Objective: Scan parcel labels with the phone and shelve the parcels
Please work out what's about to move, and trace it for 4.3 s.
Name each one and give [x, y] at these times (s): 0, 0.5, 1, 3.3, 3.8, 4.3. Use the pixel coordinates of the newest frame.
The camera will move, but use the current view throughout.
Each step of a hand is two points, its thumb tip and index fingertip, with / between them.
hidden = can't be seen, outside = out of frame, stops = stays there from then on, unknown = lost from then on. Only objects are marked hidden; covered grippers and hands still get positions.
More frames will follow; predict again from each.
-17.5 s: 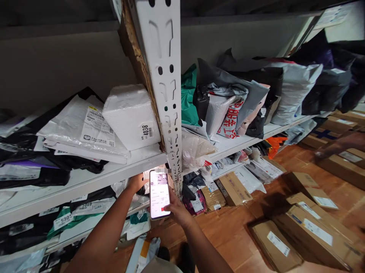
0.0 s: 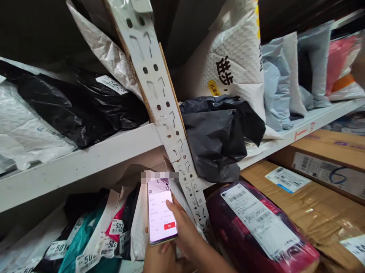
smartphone: [161, 211] [163, 210] [163, 211] [142, 247] [140, 246] [151, 240]
white padded mailer: hidden hidden [141, 224] hidden hidden [174, 212]
right hand: [165, 199]/[157, 197] [167, 199]/[157, 204] [168, 201]/[158, 196] [154, 265]/[165, 211] [151, 246]/[146, 211] outside/[149, 227]

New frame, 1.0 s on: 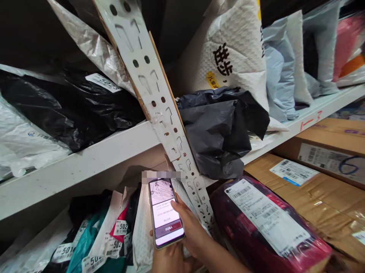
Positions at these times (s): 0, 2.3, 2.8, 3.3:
smartphone: [165, 211] [147, 246] [144, 247] [155, 241]
white padded mailer: [145, 224] hidden hidden [176, 212]
right hand: [170, 201]/[160, 196] [160, 264]/[168, 209] [156, 247]/[149, 211] outside/[152, 228]

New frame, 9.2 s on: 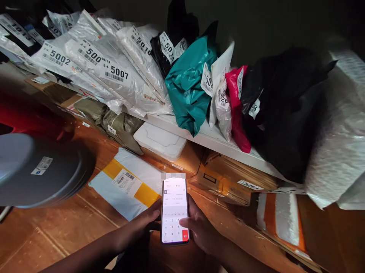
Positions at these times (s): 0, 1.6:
smartphone: [175, 210] [124, 219]
right hand: [180, 222]/[174, 196] [134, 200]/[126, 201]

